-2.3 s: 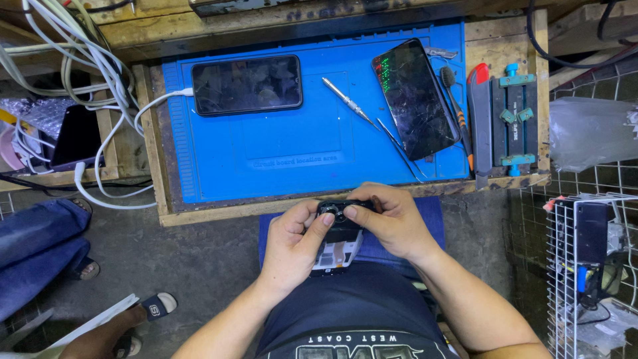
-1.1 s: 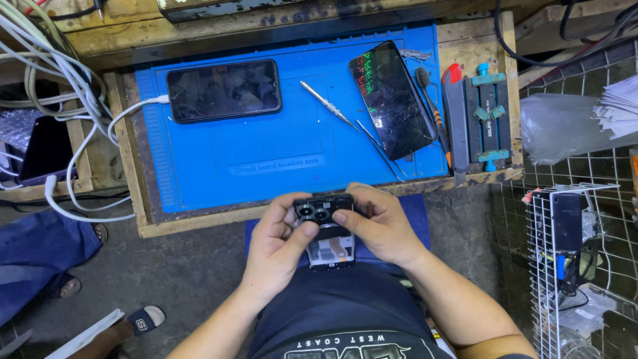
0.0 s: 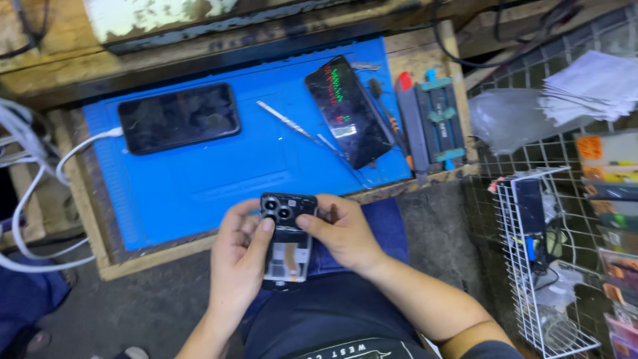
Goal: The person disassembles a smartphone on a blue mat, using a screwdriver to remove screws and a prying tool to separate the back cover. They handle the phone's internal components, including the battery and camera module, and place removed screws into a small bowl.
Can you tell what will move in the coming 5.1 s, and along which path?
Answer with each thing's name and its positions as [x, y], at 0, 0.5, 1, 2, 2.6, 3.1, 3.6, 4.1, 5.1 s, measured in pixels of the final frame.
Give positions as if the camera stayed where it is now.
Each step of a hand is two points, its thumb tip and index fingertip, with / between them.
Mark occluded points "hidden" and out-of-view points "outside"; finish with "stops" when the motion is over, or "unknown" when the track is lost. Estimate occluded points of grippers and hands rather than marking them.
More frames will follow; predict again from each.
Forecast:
opened smartphone with exposed internals: [287, 237] [266, 215] [225, 189] [224, 188] stops
phone display panel: [348, 112] [348, 112] [348, 112] [377, 102] [438, 106] [427, 119] [420, 121] stops
left hand: [275, 223]/[271, 209] [281, 245]/[261, 194] [249, 217]/[250, 171] [248, 216]/[247, 172] [248, 214]/[246, 170] [247, 212]/[243, 166] [247, 212]/[243, 163] [244, 213]/[241, 165] [241, 216]/[232, 167]
right hand: [305, 222]/[301, 216] [308, 219]/[298, 209] [354, 185]/[358, 169] [402, 132]/[404, 127] [474, 131]/[464, 130] [463, 137]/[456, 137] [454, 146]/[455, 133] [399, 181]/[401, 167] [388, 168]/[388, 158]

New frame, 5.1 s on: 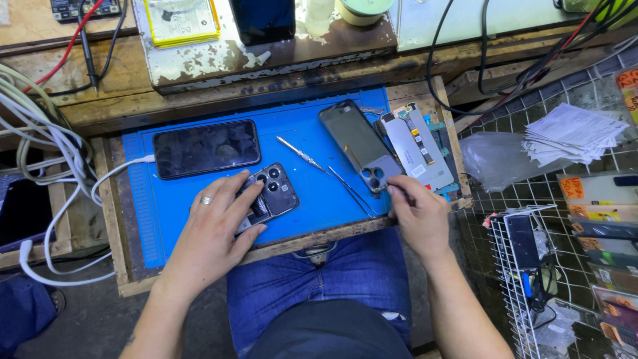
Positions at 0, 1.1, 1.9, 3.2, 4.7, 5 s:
opened smartphone with exposed internals: [246, 201] [250, 214] [227, 207] [281, 212] [253, 220] [250, 222]
phone back cover: [361, 147] [299, 219] [287, 218] [302, 243] [364, 167] [359, 167]
left hand: [262, 229]/[257, 184] [263, 242]/[247, 178] [240, 233]/[221, 176] [296, 237]/[290, 178] [245, 207]/[257, 187] [257, 217]/[260, 196]
right hand: [390, 189]/[389, 180] [335, 214]/[332, 206] [339, 204]/[340, 189] [340, 213]/[333, 194] [413, 181]/[417, 165] [412, 120]/[414, 106]

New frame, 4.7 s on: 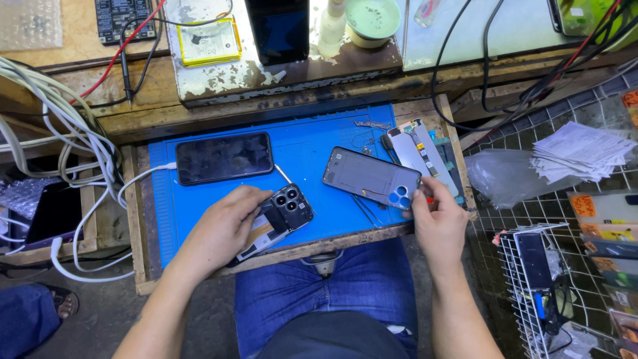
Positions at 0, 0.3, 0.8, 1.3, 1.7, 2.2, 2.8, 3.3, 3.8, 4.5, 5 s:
small pale green bowl: [372, 17] [372, 17] [364, 11] [313, 138] [309, 145] stops
silver precision screwdriver: [285, 176] [285, 176] [285, 176] [285, 176] [285, 176] [285, 176] [285, 176] [285, 176] [285, 176] [285, 176] [288, 191]
thin brown screwdriver: hidden hidden hidden hidden hidden [366, 157] [367, 162] [334, 191] [322, 200] hidden hidden
left hand: [257, 211]/[270, 193] [268, 220]/[272, 201] [271, 257]/[270, 203] [269, 247]/[272, 199] [269, 248]/[270, 200] [284, 193]/[284, 175] [301, 142]/[297, 145] [281, 200]/[284, 205] [279, 209]/[284, 214] [277, 210]/[278, 214] [274, 214]/[275, 218]
right hand: [418, 193]/[422, 178] [417, 134]/[419, 121] [385, 40]/[380, 36] [344, 170]/[332, 153] [344, 157]/[339, 146] [355, 156]/[360, 136] [352, 161]/[363, 142] [327, 199]/[353, 167] [315, 209]/[336, 180] [334, 209]/[333, 180] [315, 207]/[312, 197]

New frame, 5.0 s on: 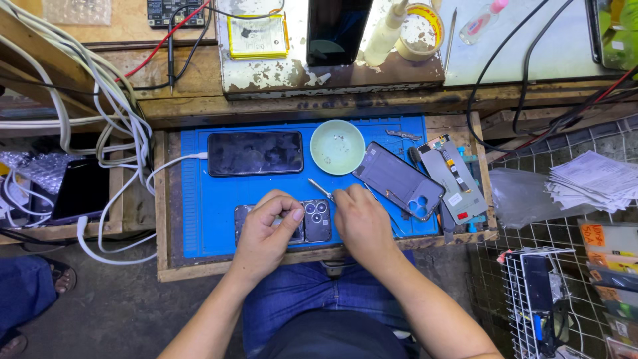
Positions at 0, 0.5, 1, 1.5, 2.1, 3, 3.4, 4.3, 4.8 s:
silver precision screwdriver: [323, 190] [372, 195] [371, 201] [367, 207] [347, 193] [363, 201] [363, 209] [369, 216] [371, 217]
left hand: [302, 211]/[301, 215] [316, 217]/[322, 222] [320, 218]/[326, 225] [318, 215]/[322, 223] [311, 206]/[311, 206] [318, 209]/[322, 214] [319, 210]/[324, 218] [322, 211]/[327, 220] [324, 212]/[328, 221]
right hand: [339, 208]/[337, 198] [354, 217]/[401, 169] [351, 218]/[406, 176] [345, 221]/[395, 188] [331, 207]/[366, 174] [350, 211]/[398, 178] [349, 217]/[398, 193] [352, 222]/[402, 203] [354, 224]/[405, 206]

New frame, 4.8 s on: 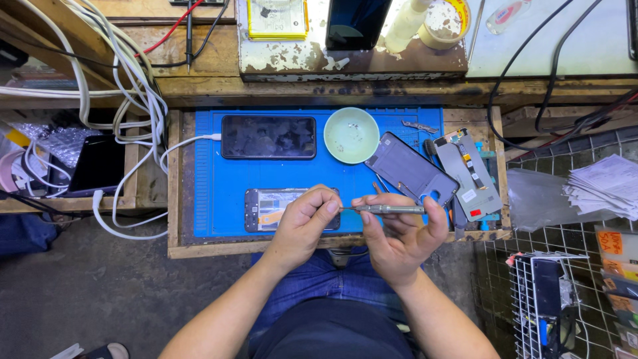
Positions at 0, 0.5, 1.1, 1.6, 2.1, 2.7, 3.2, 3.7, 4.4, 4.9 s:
silver precision screwdriver: [387, 209] [354, 189] [332, 182] [322, 186] [336, 180] [343, 176] stops
left hand: [336, 203]/[339, 212] [320, 196]/[321, 195] [297, 203]/[314, 188] [296, 204]/[308, 188] [299, 203]/[303, 188] [309, 201]/[309, 190] [310, 200]/[308, 195] [312, 200]/[308, 195] [312, 204]/[306, 191] [312, 211]/[307, 188]
right hand: [366, 216]/[422, 200] [339, 200]/[377, 174] [324, 193]/[343, 167] [320, 196]/[328, 176] [331, 191]/[347, 165] [333, 190]/[360, 156] [334, 189]/[364, 155] [334, 189]/[365, 156] [336, 188]/[366, 157] [331, 188]/[359, 156]

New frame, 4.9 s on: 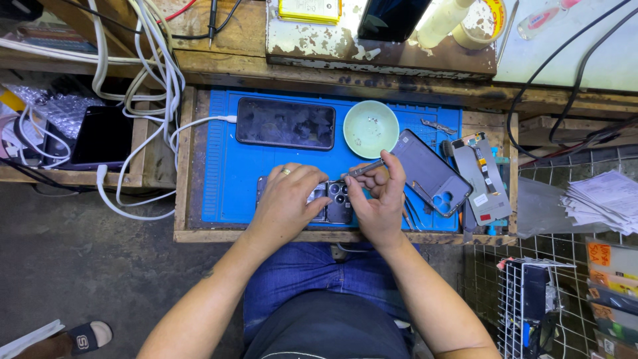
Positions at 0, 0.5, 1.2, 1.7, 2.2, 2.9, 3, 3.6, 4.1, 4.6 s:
silver precision screwdriver: [364, 170] [376, 164] [378, 165] [378, 166] [378, 165] [377, 166] [373, 169] hidden hidden hidden
right hand: [348, 181]/[383, 150] [362, 174]/[402, 142] [364, 174]/[403, 144] [364, 175]/[404, 144] [364, 174]/[404, 145] [362, 175]/[401, 146] [359, 177]/[396, 149] [343, 182]/[358, 179] [342, 183]/[358, 179] [348, 182]/[362, 178]

